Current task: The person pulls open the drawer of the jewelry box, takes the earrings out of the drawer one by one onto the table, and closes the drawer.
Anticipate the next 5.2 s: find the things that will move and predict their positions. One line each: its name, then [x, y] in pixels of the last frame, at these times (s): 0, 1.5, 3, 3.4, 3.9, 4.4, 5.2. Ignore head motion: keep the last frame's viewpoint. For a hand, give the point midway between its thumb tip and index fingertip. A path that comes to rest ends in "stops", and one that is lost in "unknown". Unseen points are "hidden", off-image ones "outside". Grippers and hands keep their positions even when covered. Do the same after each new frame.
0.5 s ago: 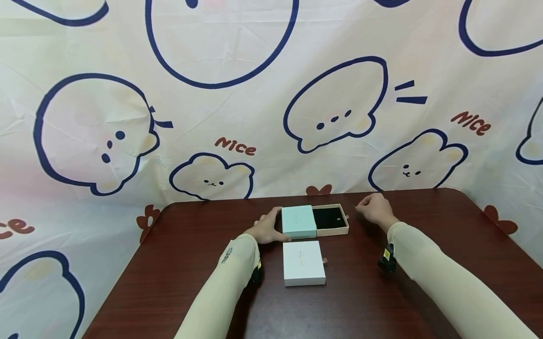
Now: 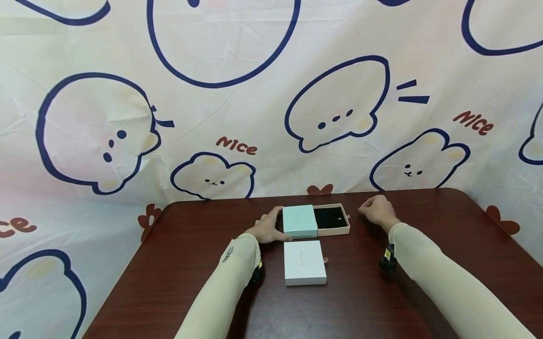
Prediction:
right hand: [355, 211] [355, 215] [356, 218] [355, 218] [355, 217] [352, 209] [345, 205]

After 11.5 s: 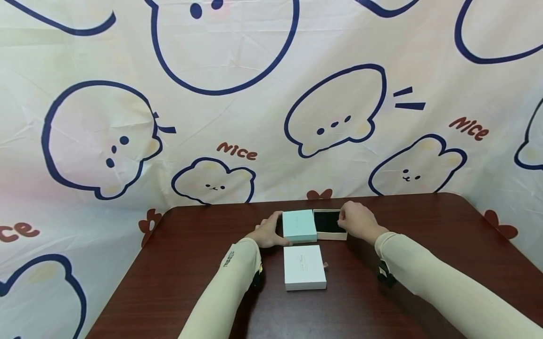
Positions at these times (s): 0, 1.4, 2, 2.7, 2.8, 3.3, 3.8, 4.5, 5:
small earring: hidden [346, 218] [349, 214] [353, 213] [353, 213] [354, 215] [354, 217] [356, 220] [357, 221]
right hand: [336, 224] [342, 215] [346, 213] [350, 213] [350, 213] [351, 215] [353, 217] [354, 220] [354, 222]

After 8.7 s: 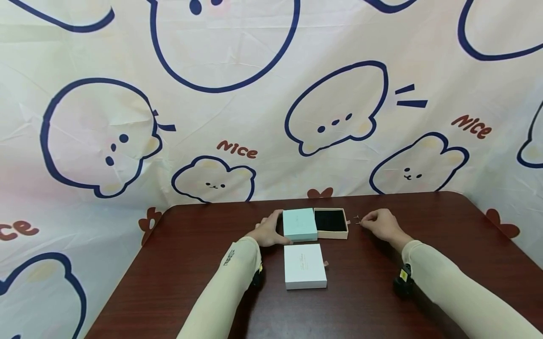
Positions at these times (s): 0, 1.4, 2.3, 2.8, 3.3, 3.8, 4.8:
right hand: [357, 224] [346, 221] [342, 223] stops

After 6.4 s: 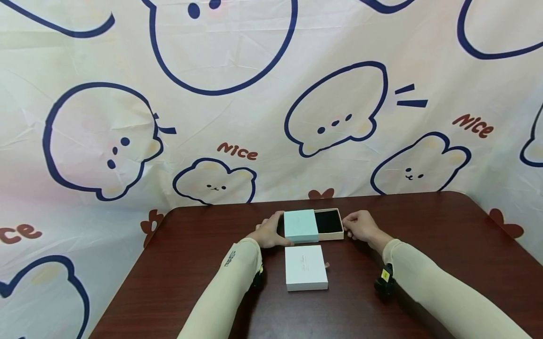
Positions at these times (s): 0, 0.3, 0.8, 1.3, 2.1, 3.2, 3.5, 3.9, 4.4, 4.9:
right hand: [338, 224] [337, 224] [336, 224] [335, 224] [334, 224] [330, 224] stops

